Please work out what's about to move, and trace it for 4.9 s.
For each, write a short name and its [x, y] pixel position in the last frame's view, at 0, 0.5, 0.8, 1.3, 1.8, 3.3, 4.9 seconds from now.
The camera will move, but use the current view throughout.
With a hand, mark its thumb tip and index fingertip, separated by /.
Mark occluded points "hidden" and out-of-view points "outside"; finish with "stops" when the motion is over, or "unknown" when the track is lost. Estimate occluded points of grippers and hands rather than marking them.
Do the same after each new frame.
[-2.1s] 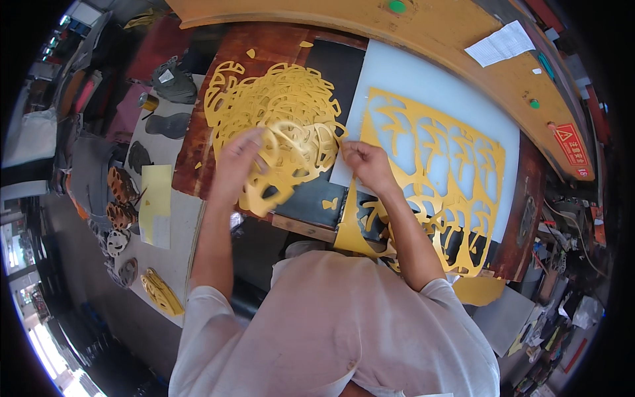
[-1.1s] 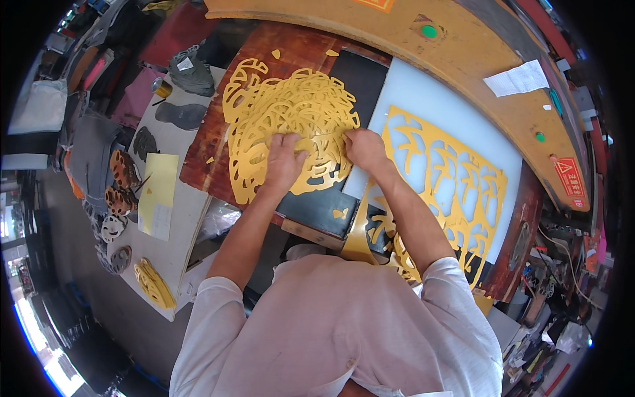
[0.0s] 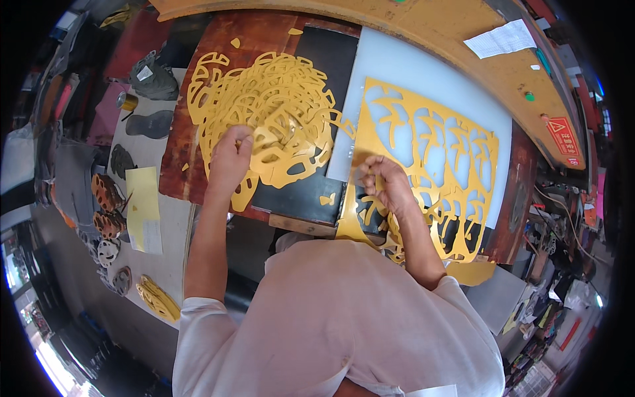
yellow perforated cut-out piece: [288, 154] [284, 150] [283, 147] [280, 144] [272, 139] [291, 156] [291, 156]
large yellow sheet with cut-out holes: [422, 171] [422, 171] [422, 171] [422, 171] [422, 171] [456, 234] [418, 313]
left hand: [250, 138]/[249, 135] [312, 170]/[310, 154] [317, 164]/[314, 151] [321, 146]/[316, 136] [307, 139]/[306, 134] [396, 317]/[379, 316] [457, 332]/[457, 328]
right hand: [372, 163]/[365, 162] [324, 167]/[325, 164] [329, 150]/[330, 154] [314, 134]/[323, 134] [309, 132]/[312, 135] [476, 236]/[472, 230] [389, 368]/[387, 367]

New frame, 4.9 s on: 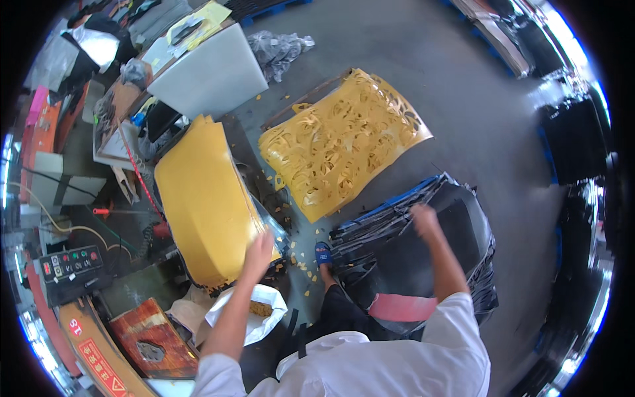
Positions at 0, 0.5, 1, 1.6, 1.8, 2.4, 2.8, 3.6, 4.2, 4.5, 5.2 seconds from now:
left hand: [272, 242]/[270, 235] [282, 373]/[290, 373] outside outside outside outside outside outside outside outside outside
right hand: [415, 215]/[416, 212] [300, 247]/[301, 250] [238, 298]/[234, 288] outside outside outside outside outside outside outside outside

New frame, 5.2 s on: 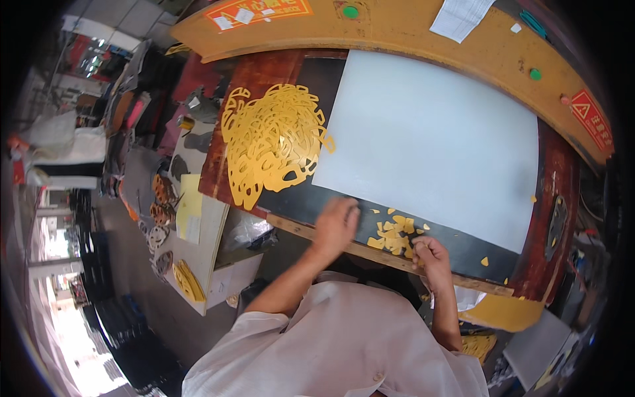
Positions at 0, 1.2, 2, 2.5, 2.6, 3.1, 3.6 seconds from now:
bunch of small yellow scraps: [394, 236] [394, 236] [394, 236] [394, 235] [394, 235] [395, 234] [402, 221]
left hand: [352, 209]/[349, 199] [277, 109]/[279, 108] [268, 99]/[268, 99] [281, 105]/[282, 107] [312, 143]/[316, 140] [356, 232]/[349, 211] [345, 265]/[348, 259]
right hand: [419, 239]/[412, 242] [390, 186]/[387, 195] [374, 184]/[367, 190] [372, 188]/[361, 194] [377, 190]/[362, 194] [417, 233]/[415, 230] [361, 239]/[354, 232]

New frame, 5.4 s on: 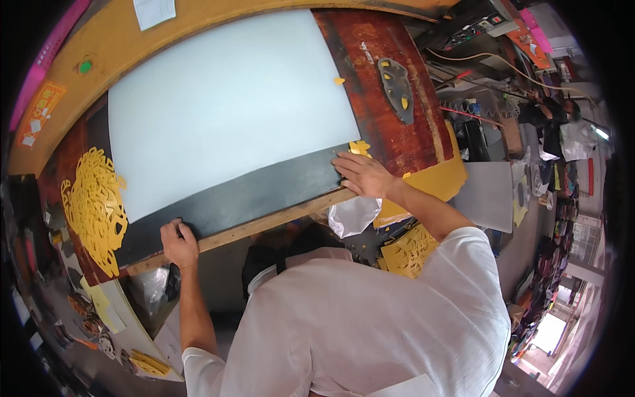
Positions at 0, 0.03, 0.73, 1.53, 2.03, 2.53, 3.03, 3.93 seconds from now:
bunch of small yellow scraps: [357, 153] [357, 157] [367, 164] [384, 157] [397, 153] [394, 158] [363, 204] hidden
right hand: [340, 183]/[332, 167] [352, 181]/[345, 165] [377, 105]/[377, 97] [357, 176]/[357, 173] [360, 145]/[361, 138] [385, 154]/[391, 140] [392, 176]/[392, 167] [397, 179]/[392, 171]

